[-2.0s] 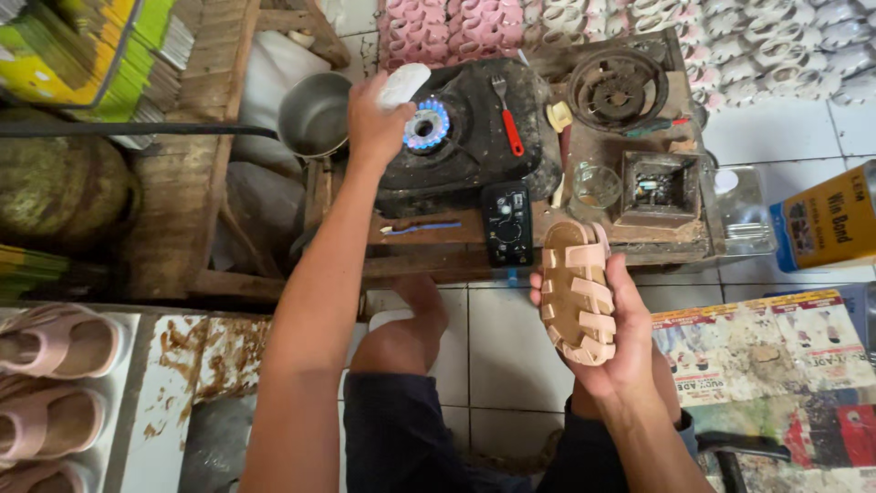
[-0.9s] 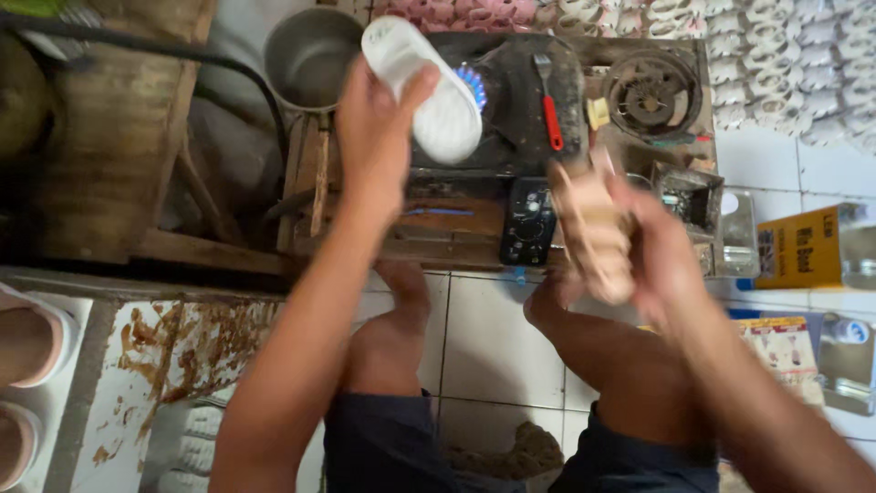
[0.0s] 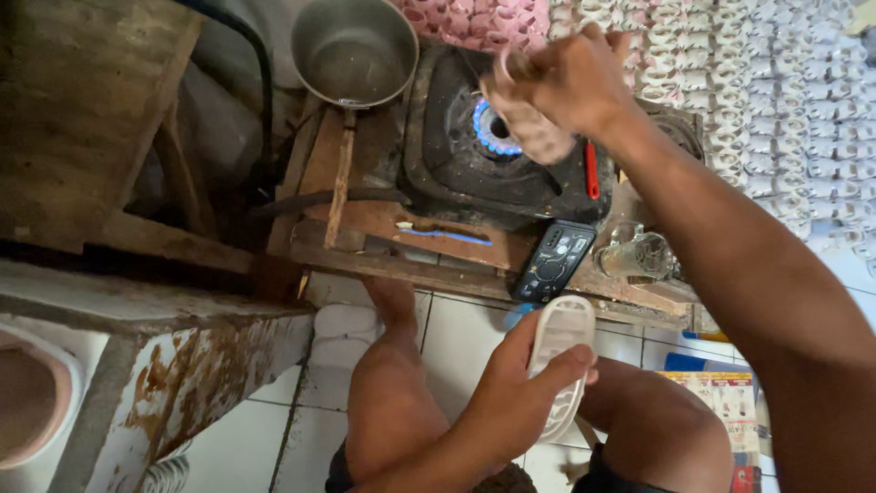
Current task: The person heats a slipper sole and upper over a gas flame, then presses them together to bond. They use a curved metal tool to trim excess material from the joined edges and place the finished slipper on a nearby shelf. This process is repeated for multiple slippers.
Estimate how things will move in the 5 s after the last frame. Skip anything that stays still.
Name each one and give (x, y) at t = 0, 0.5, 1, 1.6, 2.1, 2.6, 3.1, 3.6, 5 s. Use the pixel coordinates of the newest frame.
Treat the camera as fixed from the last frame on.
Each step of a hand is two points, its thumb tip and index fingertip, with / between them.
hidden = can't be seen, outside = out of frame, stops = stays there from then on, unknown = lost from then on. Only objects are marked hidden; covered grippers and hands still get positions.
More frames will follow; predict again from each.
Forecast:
white slipper sole: (561, 364) (568, 373) (552, 365) (490, 321) outside outside outside outside outside
pink strapped sandal upper on a shoe last: (524, 112) (549, 124) (480, 84) (642, 282) outside outside outside outside outside
left hand: (582, 350)/(582, 334) (588, 355)/(591, 333) (567, 342)/(570, 328) (457, 277)/(500, 261) outside/(564, 424) outside/(564, 476) outside/(539, 468) outside outside
right hand: (502, 87)/(529, 88) (516, 101)/(546, 99) (478, 57)/(490, 81) (710, 254)/(618, 233) outside/(653, 488) outside outside outside outside

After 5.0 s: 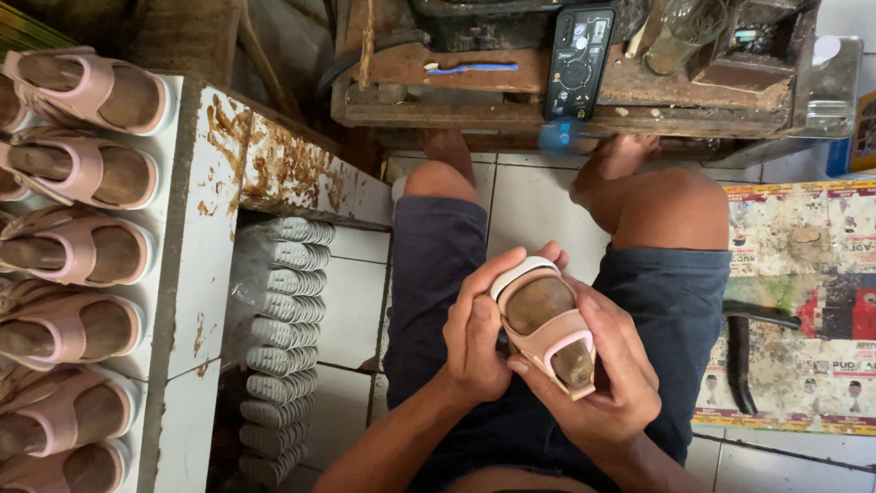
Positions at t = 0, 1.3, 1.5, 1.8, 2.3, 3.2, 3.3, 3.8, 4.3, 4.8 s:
white slipper sole: (509, 274) (505, 289) (506, 294) (507, 301) (519, 305) (587, 336) (585, 335) (542, 391) (531, 391) (530, 405)
pink strapped sandal upper on a shoe last: (546, 326) (538, 343) (536, 349) (538, 355) (554, 351) (602, 392) (612, 383) (560, 442) (538, 442) (539, 446)
left hand: (484, 297)/(520, 255) (472, 316)/(511, 269) (470, 323)/(505, 276) (470, 329)/(509, 283) (485, 326)/(520, 282) (525, 400)/(563, 326) (527, 404)/(565, 328) (515, 390)/(555, 382) (497, 396)/(524, 394) (519, 438)/(536, 407)
right hand: (511, 353)/(585, 292) (502, 373)/(577, 308) (498, 380)/(569, 313) (501, 387)/(567, 318) (514, 371)/(582, 310) (612, 407)/(611, 370) (643, 399)/(661, 325) (576, 463)/(599, 391) (544, 454)/(566, 395) (542, 463)/(571, 399)

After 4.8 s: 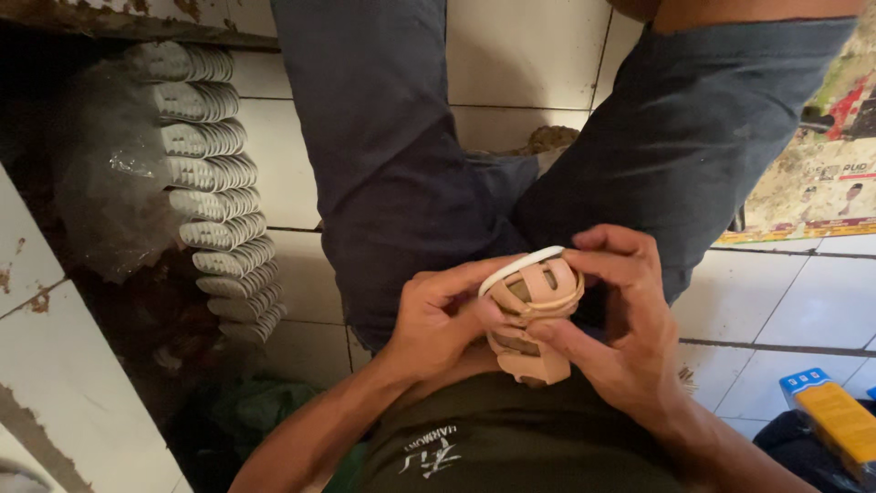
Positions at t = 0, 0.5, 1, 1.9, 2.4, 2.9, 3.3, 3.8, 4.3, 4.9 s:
white slipper sole: (519, 266) (536, 225) (550, 134) outside outside (650, 177) (639, 146) (654, 165) (640, 175) (625, 131)
pink strapped sandal upper on a shoe last: (531, 312) (482, 246) (487, 179) outside outside (586, 42) (550, 173) (579, 214) (566, 195) (695, 193)
left hand: (506, 306)/(525, 265) (468, 246)/(499, 157) (469, 167)/(490, 88) (645, 6)/outside outside (695, 232)/outside (513, 162)/(558, 4) (594, 247)/(620, 87) (585, 223)/(604, 74) (663, 107)/(682, 2)
right hand: (534, 328)/(574, 254) (571, 286)/(591, 159) (581, 239)/(635, 98) (644, 36)/outside outside (667, 141)/(588, 113) (624, 229)/(686, 75) (660, 193)/(697, 71) (654, 178)/(675, 93) (719, 275)/(733, 40)

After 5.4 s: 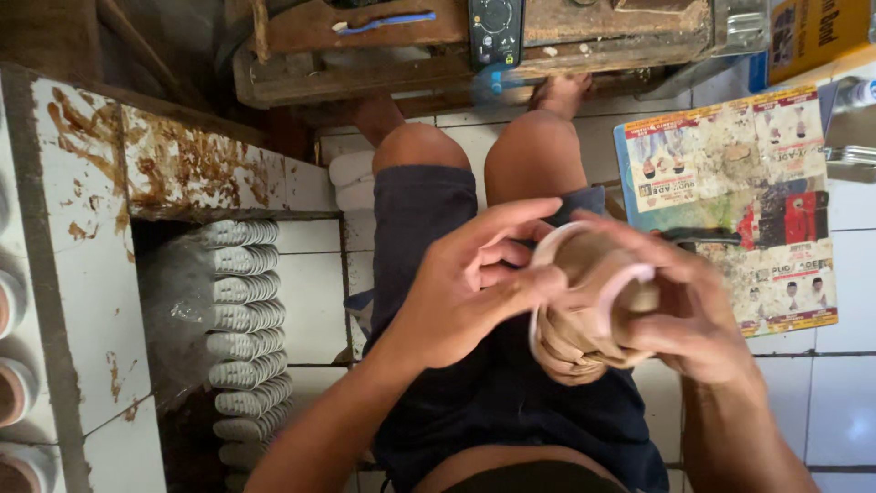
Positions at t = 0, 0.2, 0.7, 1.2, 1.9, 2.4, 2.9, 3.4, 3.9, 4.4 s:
white slipper sole: (539, 274) (509, 260) (513, 200) (514, 215) (524, 197) (594, 262) (536, 255) (533, 256) (528, 233) (529, 243)
pink strapped sandal upper on a shoe last: (589, 304) (571, 309) (466, 216) (469, 241) (499, 243) (592, 317) (498, 271) (496, 267) (494, 251) (493, 252)
curved metal hammer-like tool with black handle: (691, 240) (691, 240) (691, 240) (691, 240) (691, 240) (691, 240) (679, 251) (634, 206) (619, 211) (635, 251)
left hand: (546, 297)/(551, 224) (545, 296)/(547, 222) (454, 278)/(453, 170) (478, 299)/(458, 188) (477, 306)/(430, 200) (600, 397)/(573, 227) (467, 241)/(494, 197) (484, 255)/(507, 209) (485, 241)/(510, 211) (481, 234)/(503, 209)
right hand: (620, 330)/(590, 226) (612, 273)/(583, 211) (561, 284)/(560, 236) (551, 289)/(545, 253) (526, 348)/(588, 206) (644, 371)/(698, 210) (672, 268)/(683, 240) (593, 230)/(568, 223) (579, 276)/(553, 255) (592, 307)/(567, 285)

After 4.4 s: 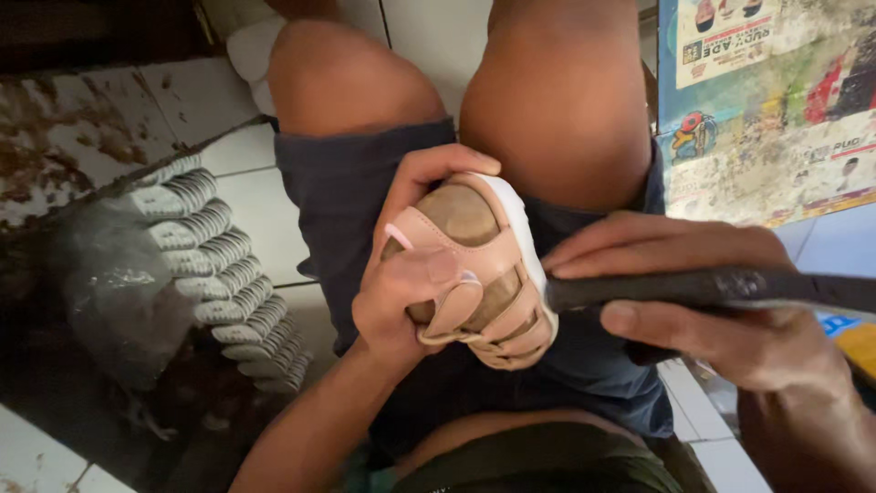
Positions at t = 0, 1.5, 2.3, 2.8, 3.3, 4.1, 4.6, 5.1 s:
white slipper sole: (528, 253) (632, 350) (526, 281) (537, 285) (544, 280) (538, 255) (521, 219) (523, 226)
pink strapped sandal upper on a shoe last: (472, 274) (542, 391) (508, 308) (487, 312) (490, 305) (487, 286) (477, 276) (472, 273)
curved metal hammer-like tool with black handle: (712, 290) (792, 344) (722, 239) (708, 242) (710, 332) (697, 377) (663, 363) (686, 318)
left hand: (449, 264)/(481, 174) (481, 406)/(537, 290) (534, 363)/(513, 271) (489, 300)/(508, 253) (481, 268)/(508, 240) (469, 244)/(500, 223) (488, 271)/(498, 229) (474, 258)/(497, 225)
right hand: (619, 318)/(581, 278) (765, 350)/(651, 290) (620, 302)/(577, 277) (612, 292)/(574, 255) (613, 352)/(587, 300) (609, 367)/(586, 319) (588, 356)/(565, 305) (604, 315)/(588, 269)

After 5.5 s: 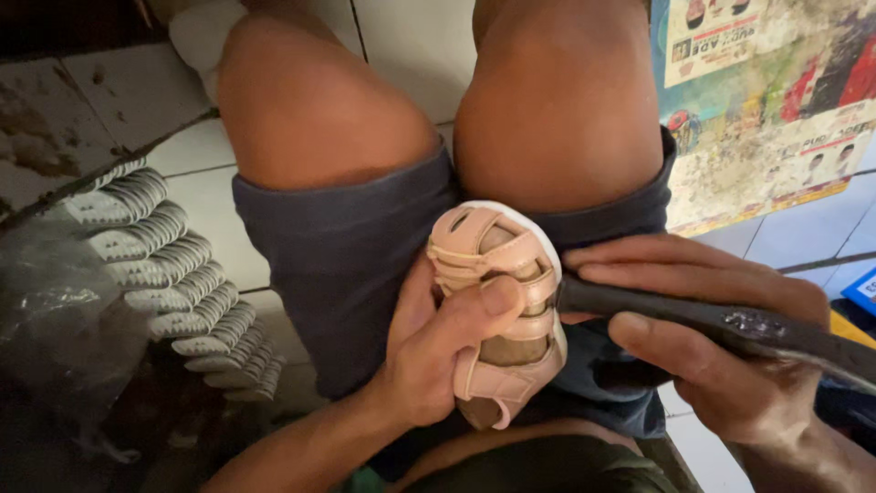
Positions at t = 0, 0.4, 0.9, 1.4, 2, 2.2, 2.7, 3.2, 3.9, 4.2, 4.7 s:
white slipper sole: (552, 257) (554, 264) (541, 259) (550, 285) (566, 303) (558, 325) (554, 226) (558, 169) (516, 157) (520, 172) (495, 184)
pink strapped sandal upper on a shoe last: (497, 308) (498, 317) (511, 307) (534, 323) (554, 335) (547, 371) (474, 274) (478, 217) (451, 209) (454, 220) (425, 224)
curved metal hammer-like tool with black handle: (732, 326) (736, 297) (760, 299) (781, 258) (752, 340) (797, 253) (730, 344) (694, 368) (703, 307) (710, 295) (721, 277)
left hand: (501, 291)/(521, 247) (510, 305)/(518, 249) (548, 346)/(526, 278) (575, 368)/(538, 285) (572, 366)/(549, 282) (573, 395)/(539, 285) (459, 295)/(447, 193) (467, 198)/(494, 162) (493, 221)/(414, 131) (502, 245)/(343, 118) (486, 266)/(502, 217)
right hand: (621, 318)/(600, 268) (632, 304)/(602, 253) (651, 329)/(607, 282) (685, 328)/(633, 289) (658, 353)/(602, 311) (725, 318)/(650, 283) (693, 343)/(628, 283) (635, 336)/(615, 267) (634, 318)/(598, 262) (646, 304)/(599, 261) (643, 309)/(600, 263)

